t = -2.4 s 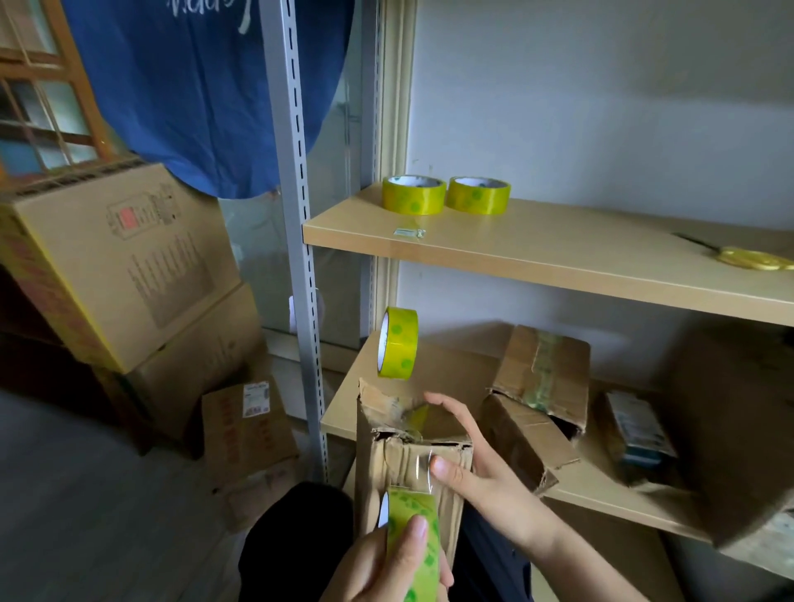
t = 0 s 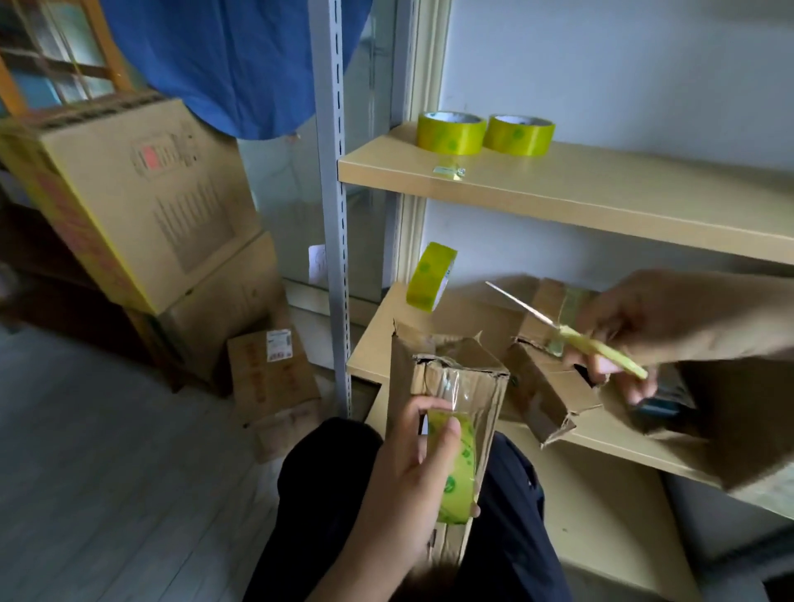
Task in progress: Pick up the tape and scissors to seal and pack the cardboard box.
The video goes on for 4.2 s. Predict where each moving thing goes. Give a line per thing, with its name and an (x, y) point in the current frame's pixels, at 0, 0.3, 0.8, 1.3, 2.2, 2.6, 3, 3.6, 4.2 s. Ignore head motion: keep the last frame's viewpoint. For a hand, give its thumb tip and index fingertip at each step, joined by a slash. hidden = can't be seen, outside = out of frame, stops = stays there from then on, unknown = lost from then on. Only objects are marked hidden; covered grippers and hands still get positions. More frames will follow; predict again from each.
yellow-green tape roll: (453, 469) (451, 476) (445, 479) (444, 518) (459, 377) (391, 313) (326, 386) (385, 405) (386, 409)
yellow-handled scissors: (573, 336) (569, 403) (510, 397) (555, 388) (681, 190) stops
left hand: (464, 424)/(459, 412) (463, 433)/(465, 421) (448, 435)/(459, 423) (467, 474)/(478, 454) (480, 344)/(487, 313) (432, 296)/(411, 210) (393, 339)/(378, 338) (429, 366)/(378, 383) (434, 369)/(390, 393)
right hand: (602, 370)/(570, 368) (573, 417)/(558, 431) (514, 407)/(518, 419) (572, 415)/(565, 419) (459, 306)/(459, 288) (463, 248)/(470, 260) (524, 355)/(529, 365) (528, 362)/(541, 377) (503, 435)/(514, 460)

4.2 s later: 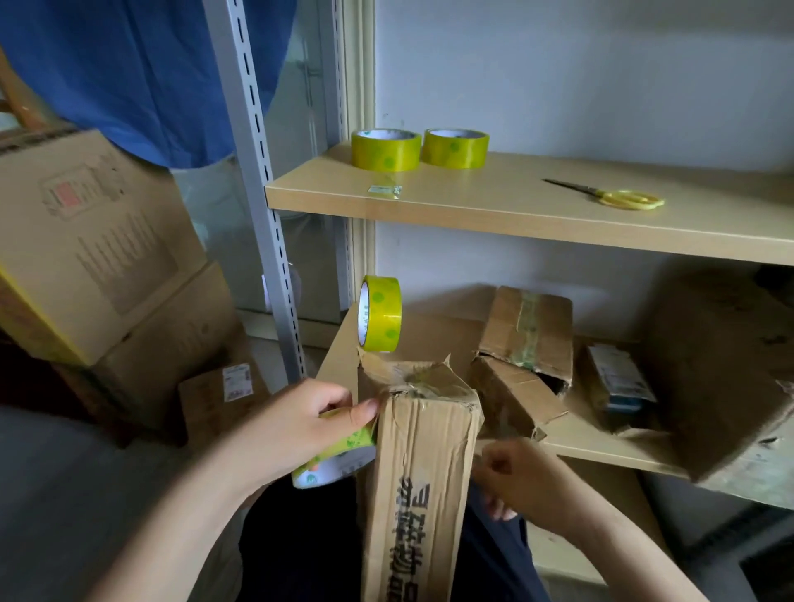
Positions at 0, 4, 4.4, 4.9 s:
yellow-green tape roll: (335, 457) (320, 460) (330, 470) (317, 506)
worn cardboard box with black Chinese characters: (419, 484) (419, 484) (412, 476) (430, 498)
left hand: (383, 406)/(340, 435) (355, 392)/(359, 410) (364, 405)/(370, 416) (336, 450)/(336, 453)
right hand: (470, 460)/(484, 486) (527, 204)/(534, 223) (403, 403)/(388, 398) (459, 425)/(434, 431)

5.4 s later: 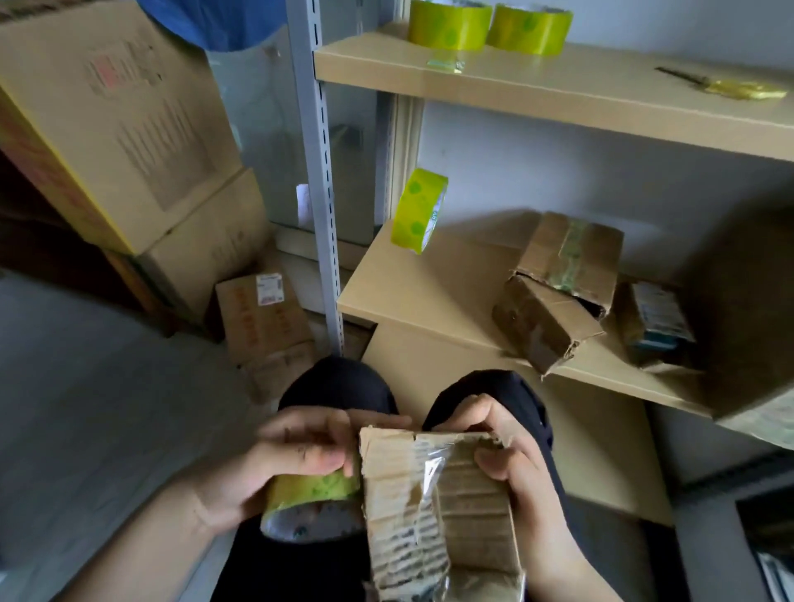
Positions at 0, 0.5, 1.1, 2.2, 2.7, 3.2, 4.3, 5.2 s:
yellow-green tape roll: (313, 506) (329, 361) (291, 391) (328, 472) (337, 485) (329, 452) hidden hidden
worn cardboard box with black Chinese characters: (440, 515) (419, 507) (419, 507) (422, 506) (457, 534) (463, 505) stops
left hand: (346, 457)/(362, 467) (402, 329)/(403, 336) (367, 378)/(360, 315) (377, 419)/(394, 413) (387, 436)/(387, 424) (385, 450)/(394, 437) unknown
right hand: (467, 450)/(453, 449) (364, 331)/(377, 322) (455, 376)/(472, 380) (407, 425)/(388, 411) (377, 408)/(387, 430) (759, 70)/(750, 80) unknown

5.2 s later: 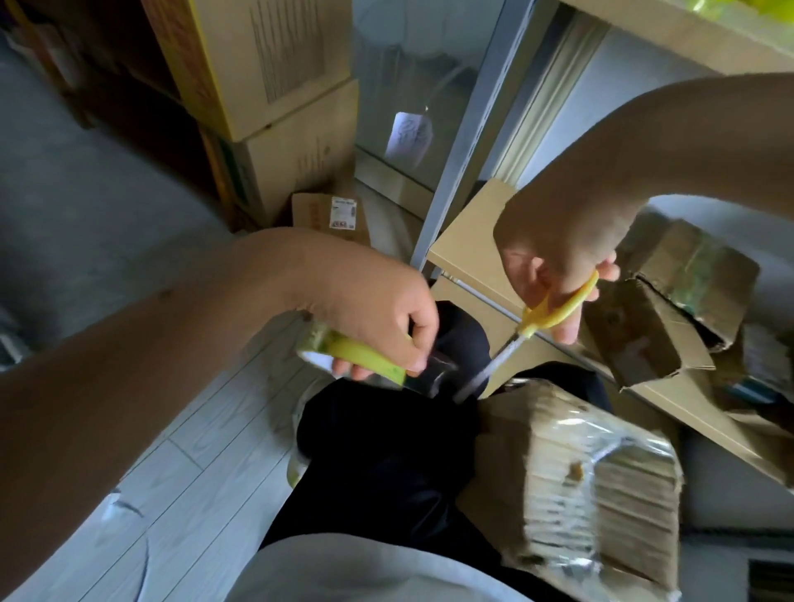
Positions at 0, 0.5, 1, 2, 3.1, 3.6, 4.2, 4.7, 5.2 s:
yellow-green tape roll: hidden hidden hidden (709, 397) (474, 473) (436, 443) (431, 451) (462, 456) (490, 472)
worn cardboard box with black Chinese characters: (583, 490) (583, 490) (583, 490) (583, 490) (583, 490) (583, 490) (583, 490) (595, 527) (595, 553)

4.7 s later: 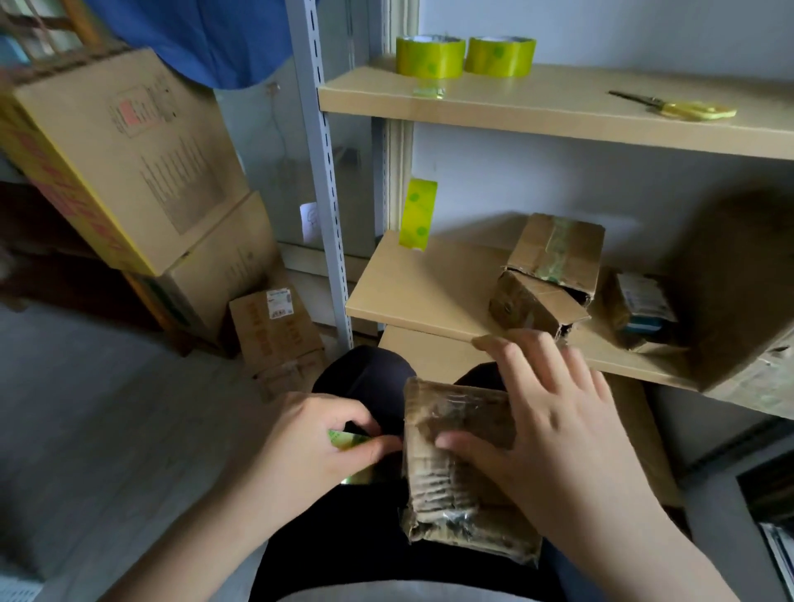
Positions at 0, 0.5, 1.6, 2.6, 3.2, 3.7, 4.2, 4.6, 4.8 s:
yellow-green tape roll: (352, 456) (404, 467) (528, 438) hidden (517, 413) stops
yellow-handled scissors: (672, 108) (672, 108) (672, 108) (676, 105) (739, 92) (690, 265) (636, 458) (630, 436) (627, 443)
worn cardboard box with black Chinese characters: (465, 469) (456, 484) (595, 427) (583, 393) stops
left hand: (400, 443)/(388, 442) (404, 421)/(394, 445) (597, 431)/(561, 427) unknown
right hand: (437, 428)/(478, 356) (381, 382)/(394, 369) (614, 431)/(603, 362) (716, 96)/(718, 99) (757, 111)/(769, 130) unknown

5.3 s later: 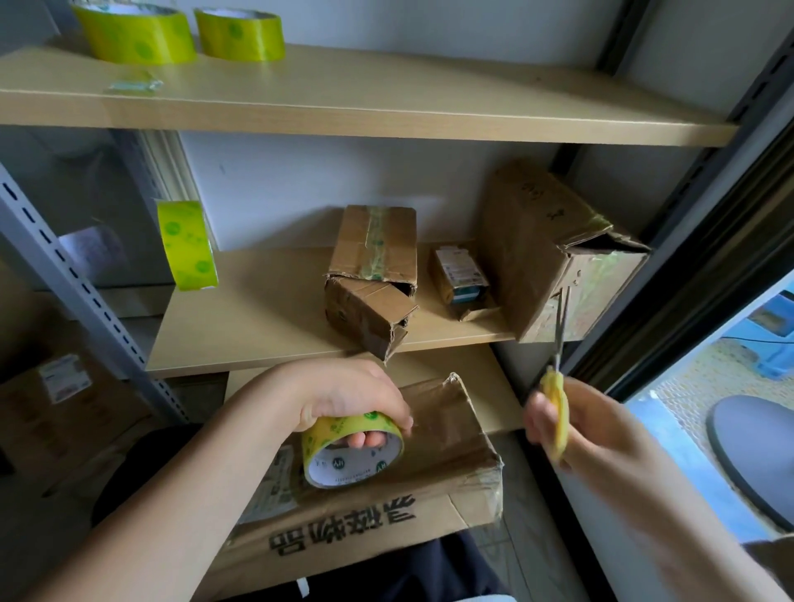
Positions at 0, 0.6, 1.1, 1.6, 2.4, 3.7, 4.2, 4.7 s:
yellow-green tape roll: (352, 448) (350, 462) (358, 457) (355, 461) (256, 391) (197, 423) (205, 411) (271, 371)
yellow-handled scissors: (555, 379) (495, 313) (507, 85) stops
worn cardboard box with black Chinese characters: (372, 494) (372, 494) (372, 494) (368, 508) (264, 574) (326, 514) (348, 498) (345, 506)
left hand: (412, 421)/(405, 436) (406, 432)/(404, 442) (416, 431)/(410, 439) (412, 429)/(407, 440) (273, 328)/(280, 338) (212, 341)/(227, 351) (221, 333)/(230, 347) (349, 332)/(341, 346)
right hand: (523, 402)/(527, 431) (473, 353)/(479, 348) (533, 83)/(535, 93) (446, 471)/(430, 424) (370, 420)/(364, 384) (304, 531)/(262, 412) (359, 455)/(338, 427) (375, 327)/(354, 272)

